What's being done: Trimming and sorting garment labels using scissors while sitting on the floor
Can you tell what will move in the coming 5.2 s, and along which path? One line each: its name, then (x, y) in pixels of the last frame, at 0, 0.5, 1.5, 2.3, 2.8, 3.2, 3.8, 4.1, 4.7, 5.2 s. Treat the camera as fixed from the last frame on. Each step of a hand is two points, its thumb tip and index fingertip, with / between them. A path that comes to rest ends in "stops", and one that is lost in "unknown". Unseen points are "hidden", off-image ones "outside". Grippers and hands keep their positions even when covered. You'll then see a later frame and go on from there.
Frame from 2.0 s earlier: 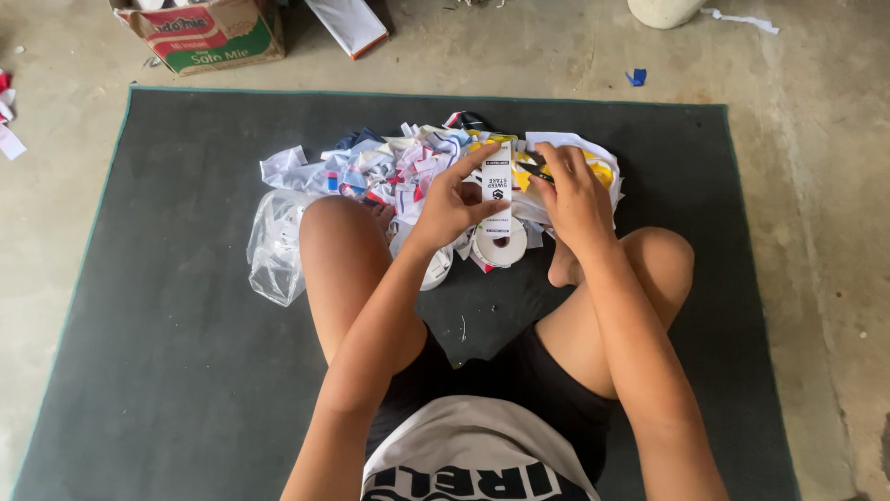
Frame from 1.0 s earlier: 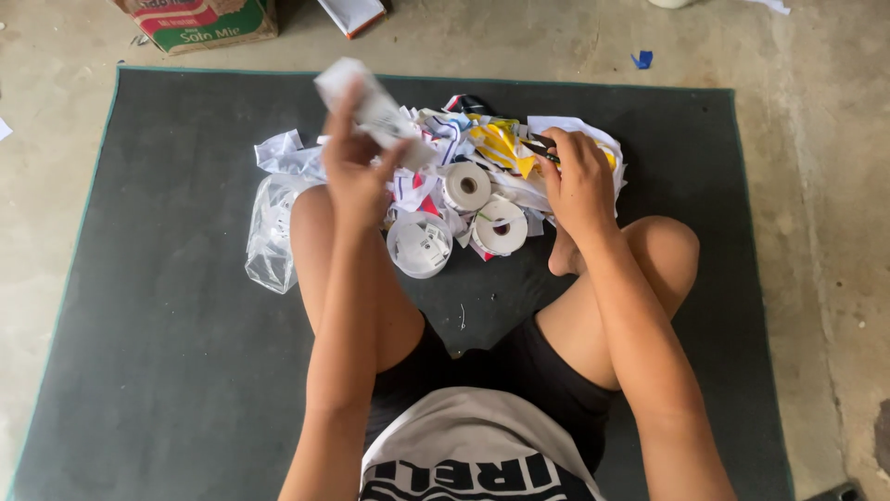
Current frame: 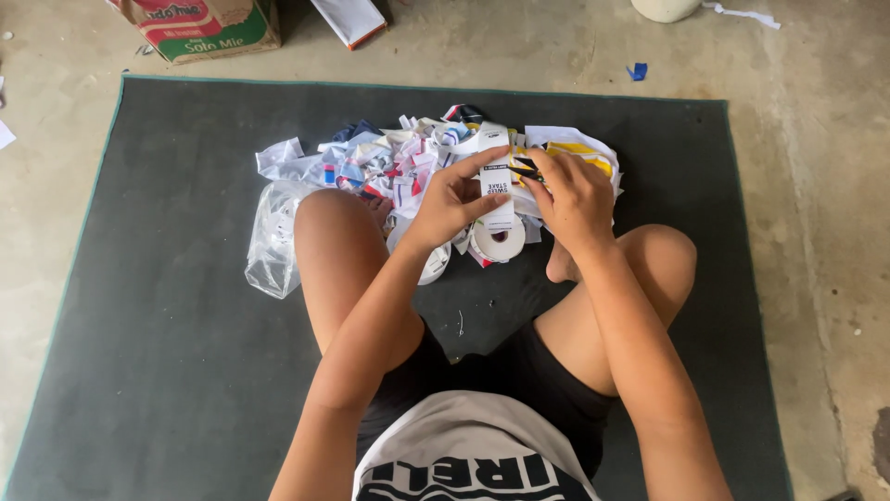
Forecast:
right hand: (523, 174)/(530, 149) (534, 167)/(534, 151) (528, 168)/(518, 168) (532, 169)/(519, 169) (529, 170)/(520, 173) (531, 171)/(523, 173) (543, 169)/(538, 156) stops

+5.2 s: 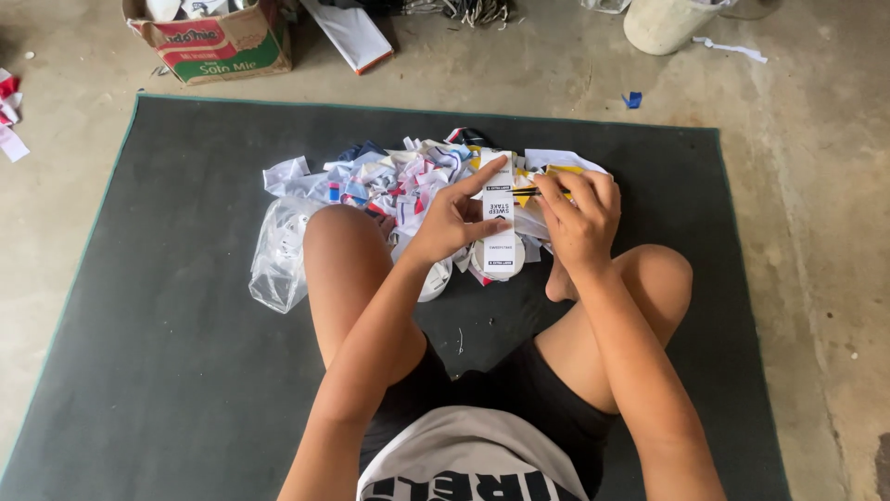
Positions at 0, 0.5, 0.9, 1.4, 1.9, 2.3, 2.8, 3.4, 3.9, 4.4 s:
white printed label strip: (498, 212) (502, 216) (502, 213) (502, 212) (501, 213) (501, 213) (501, 213) (500, 213) (499, 176) (502, 180)
left hand: (502, 226)/(497, 162) (503, 230)/(501, 169) (504, 227)/(500, 167) (505, 229)/(501, 167) (505, 229)/(502, 164) (502, 228)/(498, 167) (505, 228)/(501, 164) (507, 229)/(503, 161) (508, 228)/(503, 155) (510, 234)/(513, 174)
right hand: (538, 190)/(535, 178) (527, 184)/(521, 185) (527, 188)/(526, 182) (529, 185)/(522, 184) (527, 186)/(519, 186) (527, 187)/(521, 191) (528, 186)/(521, 191) (528, 187)/(521, 192) (538, 183)/(531, 186) (518, 220)/(515, 194)

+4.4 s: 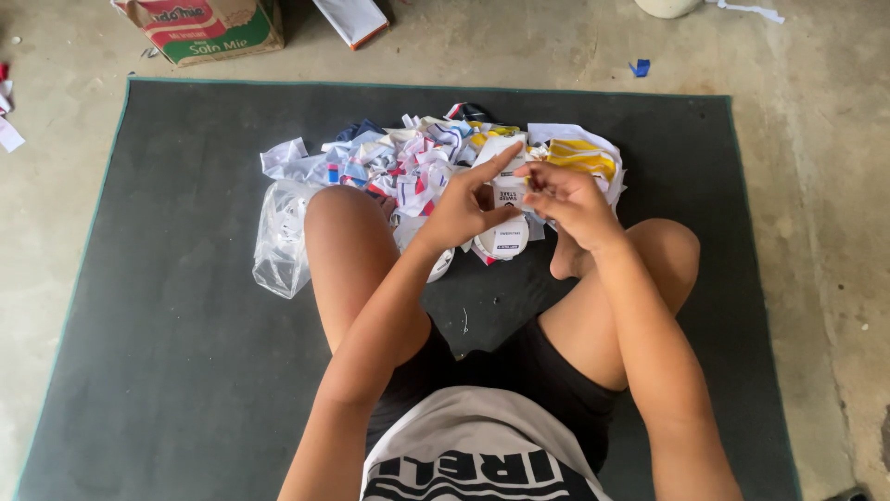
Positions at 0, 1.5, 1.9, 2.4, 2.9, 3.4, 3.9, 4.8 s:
small thread snips: (534, 185) (598, 153) (575, 169) (532, 225) (521, 227) (525, 238) (553, 174) (585, 149)
white printed label strip: (503, 156) (533, 161) (525, 164) (497, 195) (495, 193) (486, 192) (479, 182) (496, 178)
left hand: (513, 211)/(515, 149) (408, 225)/(406, 217) (482, 188)/(477, 166) (477, 187)/(485, 142) (481, 194)/(476, 152) (488, 203)/(480, 156) (478, 181)/(462, 140) (504, 196)/(498, 140)
right hand: (521, 197)/(518, 170) (588, 159)/(589, 131) (560, 170)/(559, 143) (518, 244)/(505, 213) (514, 245)/(502, 214) (515, 259)/(497, 232) (544, 193)/(543, 169) (570, 155)/(576, 142)

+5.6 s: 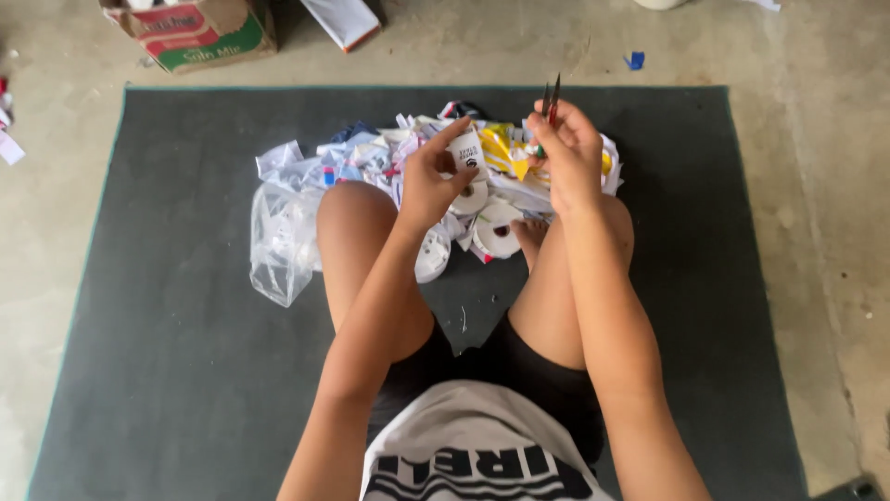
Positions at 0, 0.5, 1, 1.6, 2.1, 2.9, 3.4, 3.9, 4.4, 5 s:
small thread snips: (549, 110) (549, 139) (534, 160) (512, 171) stops
white printed label strip: (467, 154) (472, 175) (484, 191) stops
left hand: (472, 173)/(466, 119) (483, 192)/(471, 129) (491, 194)/(485, 143) (493, 204)/(483, 140) stops
right hand: (532, 115)/(539, 105) (521, 144)/(539, 125) (523, 172)/(538, 149) (520, 165)/(515, 148) (518, 161)/(510, 154) stops

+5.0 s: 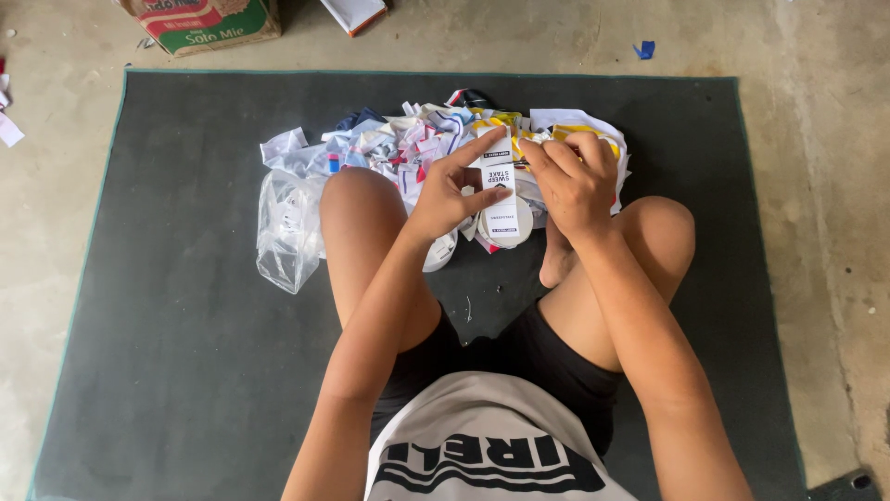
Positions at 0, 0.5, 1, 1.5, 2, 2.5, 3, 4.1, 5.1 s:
small thread snips: (523, 164) (521, 165) (519, 165) (519, 165) (556, 140) (553, 145) (585, 132) (579, 126) (544, 155)
white printed label strip: (498, 182) (499, 183) (501, 183) (497, 151) (500, 151) (515, 150) (513, 153) (517, 136) (516, 143)
left hand: (506, 193)/(501, 129) (508, 193)/(503, 129) (507, 195)/(503, 131) (508, 196)/(503, 130) (511, 198)/(505, 128) (508, 205)/(507, 131) (434, 199)/(426, 173) (503, 172)/(481, 128) (507, 145)/(514, 123)
right hand: (536, 145)/(519, 142) (531, 147)/(517, 139) (527, 150)/(515, 144) (527, 151)/(514, 145) (537, 154)/(541, 129) (534, 163)/(535, 138) (566, 140)/(568, 121) (561, 138)/(561, 111) (533, 174)/(532, 153)

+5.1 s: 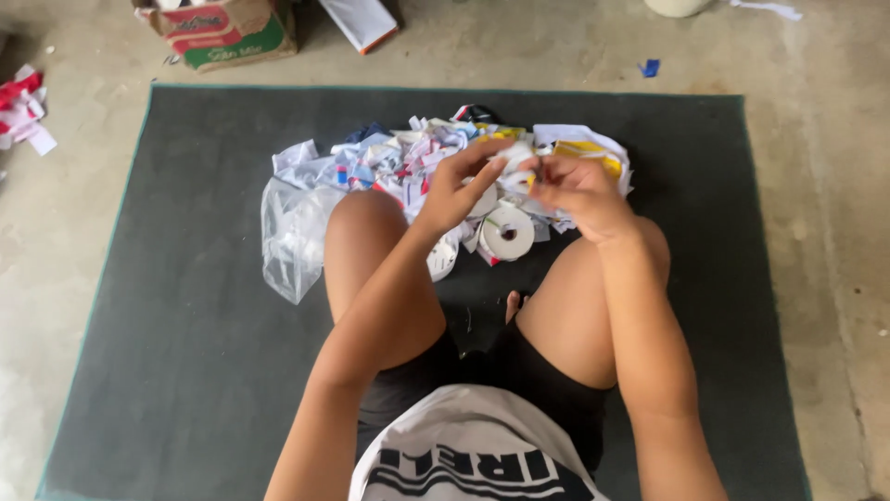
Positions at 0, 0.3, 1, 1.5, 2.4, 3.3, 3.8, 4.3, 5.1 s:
small thread snips: (540, 171) (514, 183) (508, 200) (540, 170) (521, 188) (502, 194) stops
white printed label strip: (512, 159) (488, 172) (459, 177) (473, 206) (475, 212) (480, 214) stops
left hand: (502, 160)/(510, 139) (467, 163)/(472, 146) (457, 181)/(447, 156) (476, 198)/(477, 174) (483, 212)/(478, 168) (487, 218)/(483, 176) stops
right hand: (529, 189)/(528, 169) (505, 204)/(503, 187) (493, 218)/(491, 198) (518, 174)/(537, 159) (511, 192)/(521, 169) (506, 194)/(503, 179) stops

